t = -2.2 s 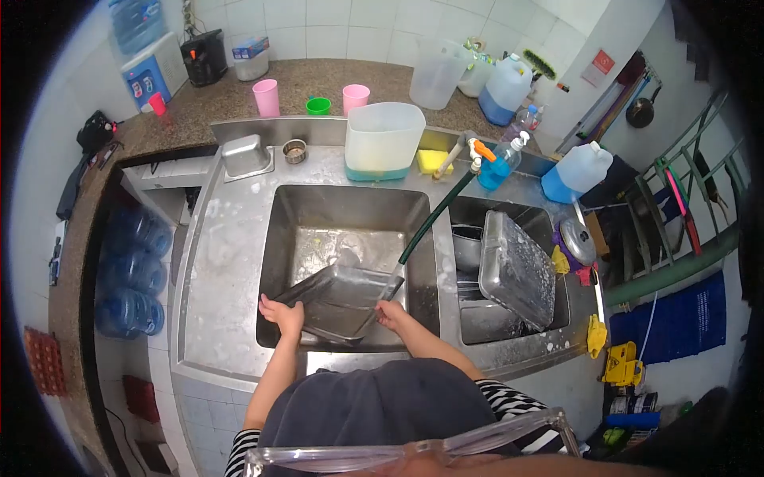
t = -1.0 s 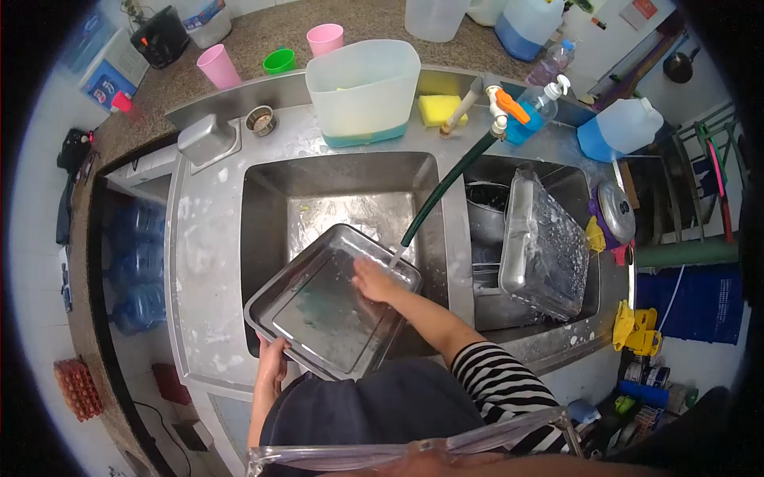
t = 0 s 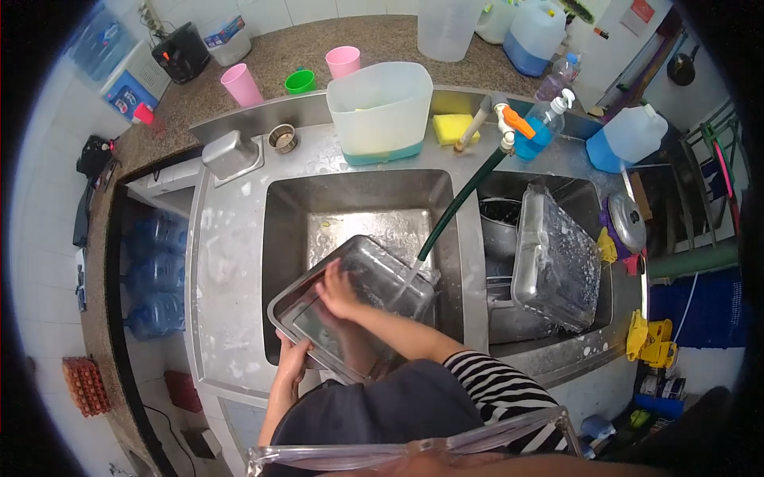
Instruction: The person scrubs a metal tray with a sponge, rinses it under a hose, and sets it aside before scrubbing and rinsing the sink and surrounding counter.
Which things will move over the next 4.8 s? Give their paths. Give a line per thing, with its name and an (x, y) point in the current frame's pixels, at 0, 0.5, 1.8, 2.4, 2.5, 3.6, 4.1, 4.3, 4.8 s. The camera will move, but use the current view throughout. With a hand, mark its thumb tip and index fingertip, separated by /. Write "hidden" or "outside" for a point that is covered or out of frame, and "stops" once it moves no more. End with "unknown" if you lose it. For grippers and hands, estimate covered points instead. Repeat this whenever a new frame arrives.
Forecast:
rectangular metal tray: (353, 309) (355, 309) (330, 296) (341, 333) (342, 331) (335, 338) (331, 341) (335, 336) (339, 325)
green hose: (457, 202) (457, 202) (441, 190) (447, 202) stops
left hand: (309, 342)/(295, 324) (314, 349)/(299, 328) (300, 270)/(306, 246) (360, 325)/(371, 305) (369, 315)/(370, 301) (366, 306)/(360, 303) (366, 307)/(360, 307) (371, 297)/(362, 297) (348, 316)/(353, 292)
right hand: (317, 284)/(329, 262) (323, 267)/(336, 249) (363, 234)/(367, 225) (376, 273)/(394, 247) (374, 275)/(388, 251) (357, 265)/(360, 261) (371, 252)/(376, 261) (384, 245)/(362, 256) (386, 257)/(371, 267)

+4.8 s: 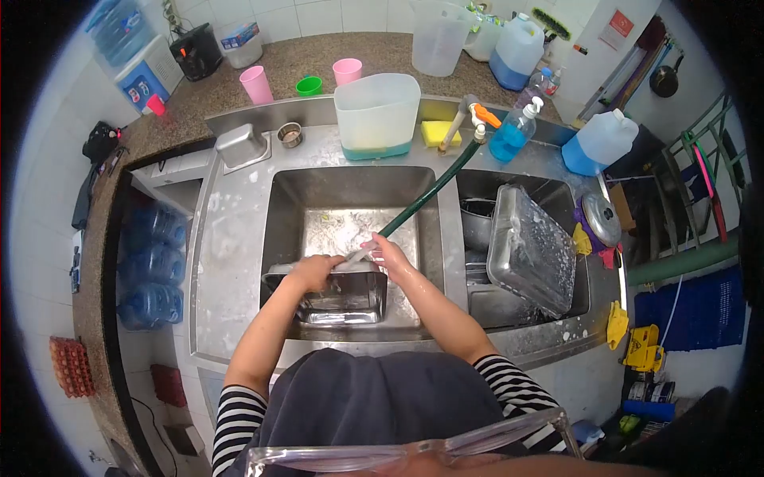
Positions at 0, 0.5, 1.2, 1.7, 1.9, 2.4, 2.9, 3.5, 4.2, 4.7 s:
rectangular metal tray: (332, 292) (319, 272) (321, 289) (317, 288) (307, 273) (321, 268) (323, 295) (339, 287) (300, 309) (261, 331)
left hand: (341, 283)/(346, 263) (290, 260)/(288, 247) (267, 288)/(268, 287) (272, 291)/(269, 287) (268, 291)/(260, 273) (252, 309)/(258, 277) (303, 300)/(323, 277) (337, 273)/(349, 258) (269, 320)/(273, 292) (205, 370)/(192, 344)
right hand: (376, 233)/(363, 244) (384, 235)/(374, 245) (372, 219)/(363, 230) (373, 223)/(359, 230) (370, 220)/(351, 225) (399, 237)/(396, 243) (366, 223)/(362, 231) (358, 233)/(357, 226) (371, 233)/(370, 231) (384, 258)/(387, 255)

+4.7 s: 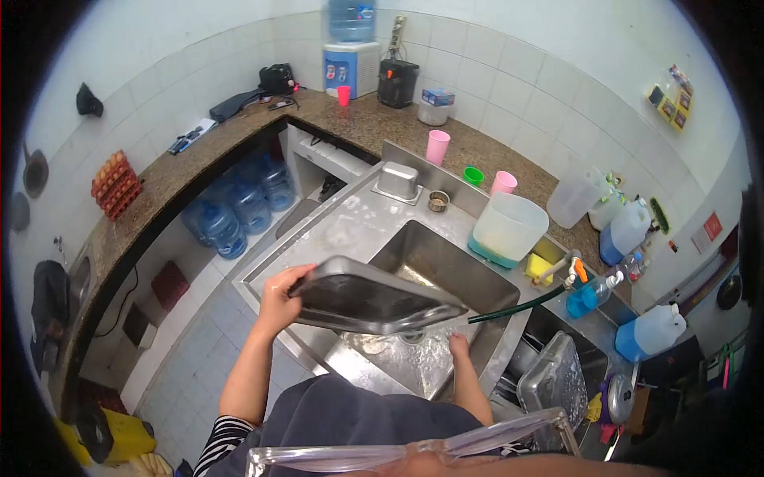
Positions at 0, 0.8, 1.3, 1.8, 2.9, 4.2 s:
rectangular metal tray: (372, 299) (224, 160) (170, 184) (185, 220) (197, 281) (172, 340)
left hand: (297, 290)/(314, 265) (170, 232)/(170, 226) (143, 251)/(143, 248) (157, 276)/(160, 270) (167, 297)/(166, 288) (160, 362)/(158, 356)
right hand: (446, 334)/(448, 334) (249, 301)/(249, 283) (342, 262)/(357, 252) (319, 225)/(328, 211) (364, 214)/(375, 208) (471, 323)/(468, 320)

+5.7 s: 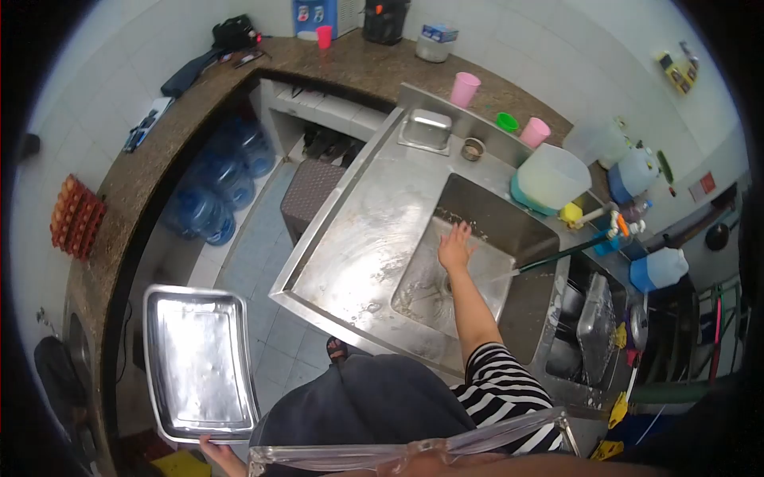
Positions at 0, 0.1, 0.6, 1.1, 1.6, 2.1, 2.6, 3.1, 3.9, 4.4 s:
rectangular metal tray: (201, 364) (206, 331) (435, 262) (469, 278) (465, 291) (367, 321) (293, 367) (276, 342) (215, 291) (191, 313)
left hand: (209, 432)/(205, 427) (198, 414)/(197, 407) (371, 258)/(364, 247) (436, 262)/(434, 257) (418, 272)/(415, 268) (273, 314)/(267, 302) (188, 351)/(190, 350) (168, 294)/(173, 302) (99, 321)/(111, 320) (157, 418)/(158, 401)
right hand: (442, 237)/(453, 227) (457, 250)/(465, 246) (500, 285)/(492, 277) (506, 306)/(507, 299) (510, 323)/(509, 316) (454, 333)/(455, 324) (393, 374)/(395, 360) (389, 368)/(377, 358) (332, 315)/(325, 304) (405, 218)/(412, 200)

